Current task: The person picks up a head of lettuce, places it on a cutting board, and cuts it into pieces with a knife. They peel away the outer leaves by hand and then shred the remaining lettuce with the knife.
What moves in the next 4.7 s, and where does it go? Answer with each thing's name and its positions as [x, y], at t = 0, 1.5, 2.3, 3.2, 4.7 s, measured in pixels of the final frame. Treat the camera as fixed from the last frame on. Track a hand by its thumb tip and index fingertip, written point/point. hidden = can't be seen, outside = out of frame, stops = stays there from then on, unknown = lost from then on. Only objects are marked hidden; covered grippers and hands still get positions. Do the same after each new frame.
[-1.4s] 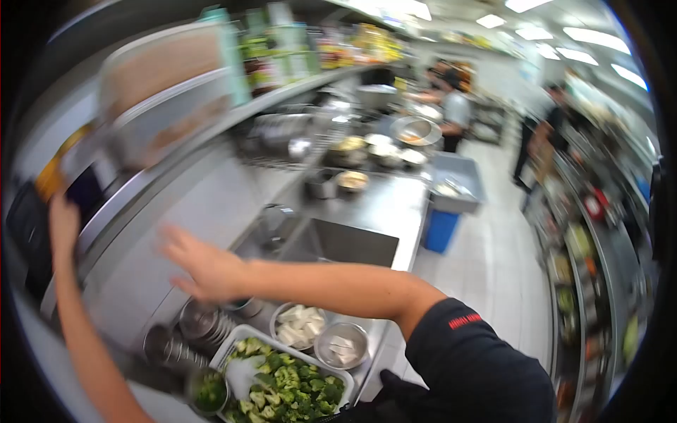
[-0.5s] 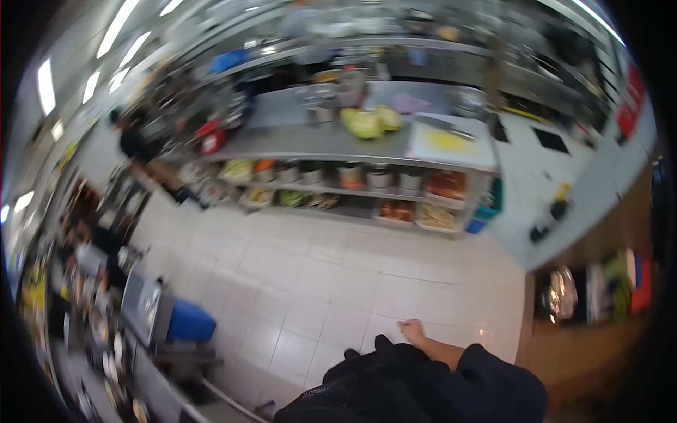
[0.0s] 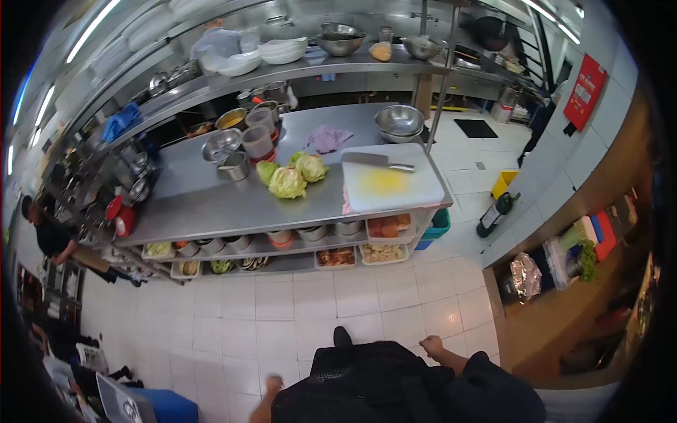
steel cleaver knife: [376, 161] [392, 162] [393, 163] [400, 173] [437, 170]
head of lettuce: [309, 166] [376, 171] [382, 172] [371, 177] [372, 175]
left hand: [284, 376]/[285, 377] [374, 176]/[370, 159] [387, 178]/[385, 163] [369, 184]/[364, 164] [372, 183]/[364, 159]
right hand: [419, 341]/[422, 344] [406, 176]/[406, 172] [407, 178]/[409, 176] [408, 187]/[410, 183] [446, 184]/[449, 179]

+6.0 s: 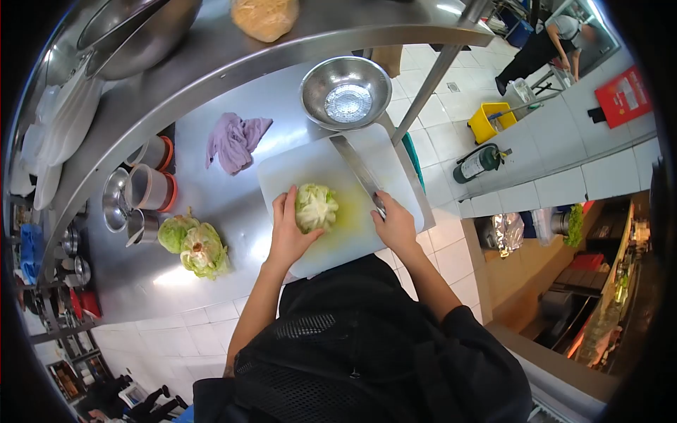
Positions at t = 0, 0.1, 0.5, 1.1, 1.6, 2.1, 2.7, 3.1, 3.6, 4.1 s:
steel cleaver knife: [360, 172] [357, 174] [359, 190] [325, 201] [305, 199] [301, 197] [364, 183] [388, 179] [382, 163] [384, 182]
head of lettuce: [314, 207] [311, 206] [304, 213] [307, 214] [300, 213] [295, 220] [275, 236] [308, 201] [315, 198] [315, 198]
smaller lettuce half: hidden hidden hidden hidden hidden [341, 198] [341, 198] [341, 198] [354, 206] [352, 208]
left hand: [319, 229]/[295, 187] [321, 227]/[291, 184] [302, 228]/[291, 195] [306, 224]/[299, 196] [300, 225]/[293, 199] [300, 230]/[292, 204] [289, 234]/[263, 210] [296, 207]/[273, 192] [360, 202]/[351, 179] [361, 203]/[352, 186]
right hand: [374, 211]/[379, 189] [373, 210]/[377, 188] [371, 221]/[372, 207] [353, 238]/[357, 229] [328, 235]/[333, 225] [328, 232]/[335, 225] [373, 215]/[379, 207] [393, 215]/[398, 203] [390, 194]/[392, 182] [401, 221]/[403, 214]

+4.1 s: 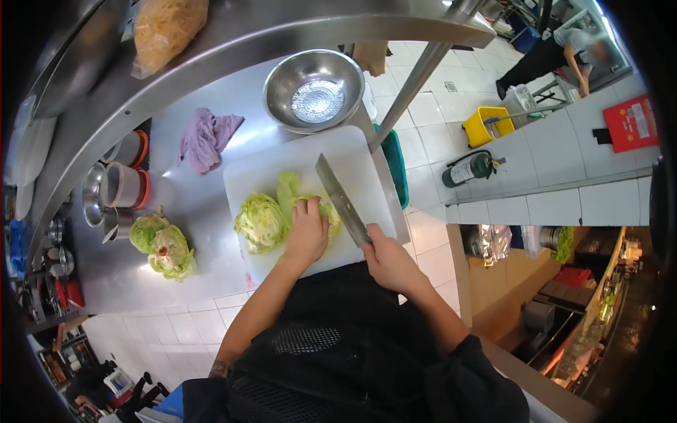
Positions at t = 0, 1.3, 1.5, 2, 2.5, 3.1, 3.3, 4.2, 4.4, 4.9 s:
steel cleaver knife: [344, 204] [348, 199] [346, 211] [375, 188] [342, 178] stops
smaller lettuce half: [319, 219] [290, 217] [278, 219] [256, 224] [238, 229] [244, 234] [257, 224] [285, 217] [306, 235] [300, 248]
loose outer lettuce leaves: [289, 190] [289, 190] [289, 190] [289, 190] [289, 190] [302, 187] [378, 176] hidden hidden hidden
pale lettuce leaf: hidden hidden hidden hidden hidden hidden hidden [308, 229] [319, 225] [368, 181]
lettuce core piece: hidden [355, 197] [352, 200] [390, 171] hidden hidden hidden hidden hidden hidden
left hand: [326, 216]/[318, 197] [277, 212]/[279, 192] [264, 217]/[281, 193] [241, 219]/[257, 197] [219, 228]/[230, 205] [222, 230]/[237, 206] [237, 222]/[255, 198] [260, 206]/[280, 191] [257, 208]/[297, 198] [293, 222]/[326, 209]
right hand: [365, 243]/[369, 234] [364, 232]/[369, 222] [364, 246]/[367, 233] [393, 223]/[394, 207] [349, 224]/[349, 199] [314, 203]/[311, 194] [389, 182]/[386, 173] [311, 229]/[308, 216] [328, 228]/[320, 220] [391, 176]/[385, 169]

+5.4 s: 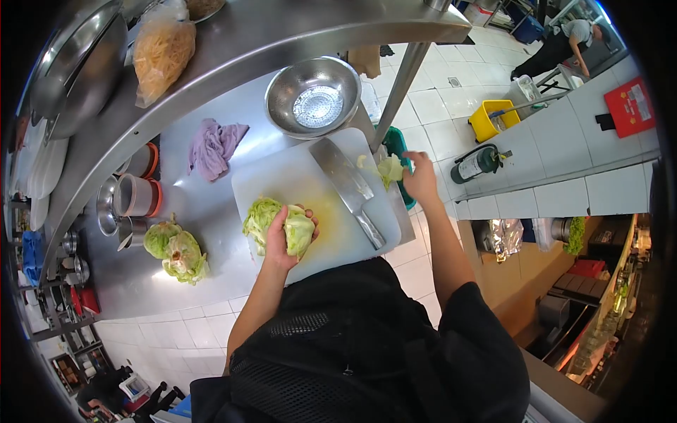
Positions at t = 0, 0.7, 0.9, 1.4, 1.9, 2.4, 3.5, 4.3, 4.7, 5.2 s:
steel cleaver knife: [346, 183] [346, 183] [346, 183] [346, 183] [346, 183] [346, 183] [304, 231] [298, 242] [309, 249] [314, 239]
head of lettuce: [263, 221] [263, 221] [263, 221] [263, 221] [263, 221] [256, 235] [244, 227] [246, 227] [245, 228] [250, 235]
smaller lettuce half: [297, 231] [300, 220] [299, 218] [311, 208] stops
left hand: [284, 203]/[299, 206] [286, 208]/[294, 199] [286, 209]/[284, 196] [310, 225]/[302, 216] [241, 223]/[232, 213] [254, 210]/[230, 196] [253, 218]/[240, 205] [272, 226]/[254, 209] [259, 226]/[251, 209] [265, 228]/[261, 210]
right hand: [408, 167]/[407, 153] [376, 166]/[365, 156] [394, 159]/[387, 150] [346, 201]/[341, 196] [383, 175]/[389, 173] [329, 216]/[327, 200] [337, 257]/[335, 246] [321, 265]/[324, 258] [338, 277]/[342, 267] [337, 263]/[341, 255]

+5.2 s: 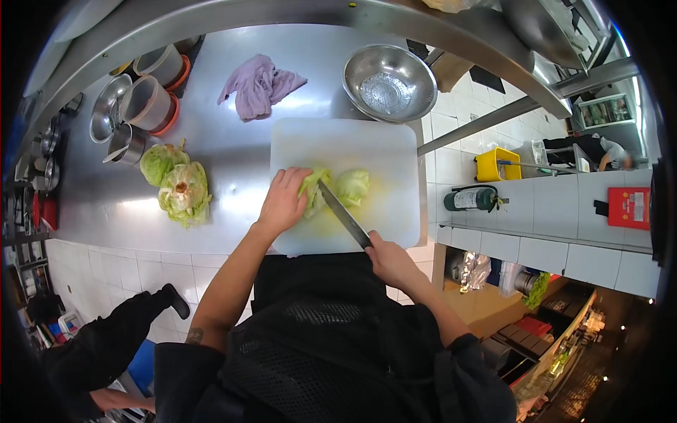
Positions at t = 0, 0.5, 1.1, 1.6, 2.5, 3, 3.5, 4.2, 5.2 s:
steel cleaver knife: [346, 217] [373, 202] [382, 179] stops
head of lettuce: [312, 191] [308, 184] [308, 200] [302, 206] [306, 211] [306, 211] [302, 198] [310, 201] [314, 179]
bunch of outer lettuce leaves: hidden hidden hidden [317, 181] [325, 184] [330, 177] [452, 161] hidden hidden
left hand: [303, 188]/[308, 169] [295, 171]/[294, 152] [292, 193]/[288, 173] [299, 190]/[298, 180] [280, 189]/[300, 182] [295, 194]/[297, 188] [270, 182]/[297, 161] [275, 180]/[297, 168] [242, 180]/[282, 160]
right hand: [367, 246]/[372, 240] [398, 238]/[397, 222] [318, 202]/[322, 185] [334, 214]/[331, 204] [324, 192]/[304, 204] [327, 178]/[318, 177] [449, 161]/[443, 156] [327, 216]/[328, 202] [341, 177]/[332, 158]

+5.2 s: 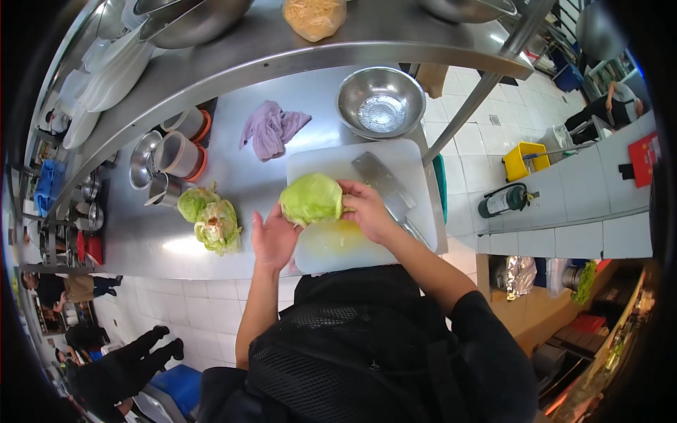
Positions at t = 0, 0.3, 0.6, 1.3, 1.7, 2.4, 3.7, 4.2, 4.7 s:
steel cleaver knife: [387, 189] [387, 189] [388, 192] [432, 200] [422, 214] [419, 201] [427, 212] [411, 215] [436, 209]
head of lettuce: [311, 199] [312, 233] [323, 241] [403, 209] [401, 209] [395, 213] [400, 213] [395, 216] [389, 224]
lettuce trimmings: hidden hidden hidden hidden [450, 199] [450, 199] [450, 199] [450, 199] [470, 196]
left hand: [253, 207]/[286, 188] [310, 226]/[312, 211] [323, 239]/[308, 226] [407, 213]/[409, 198] [400, 210]/[403, 196] [390, 215]/[399, 202] [393, 211]/[405, 202] [391, 211]/[400, 203] [387, 213]/[387, 198]
right hand: [340, 195]/[333, 181] [330, 216]/[321, 204] [406, 226]/[409, 206] [439, 243]/[443, 229] [440, 256]/[443, 245] [435, 233]/[434, 231] [444, 255]/[445, 251] [427, 249]/[428, 245] [446, 249]/[447, 240]

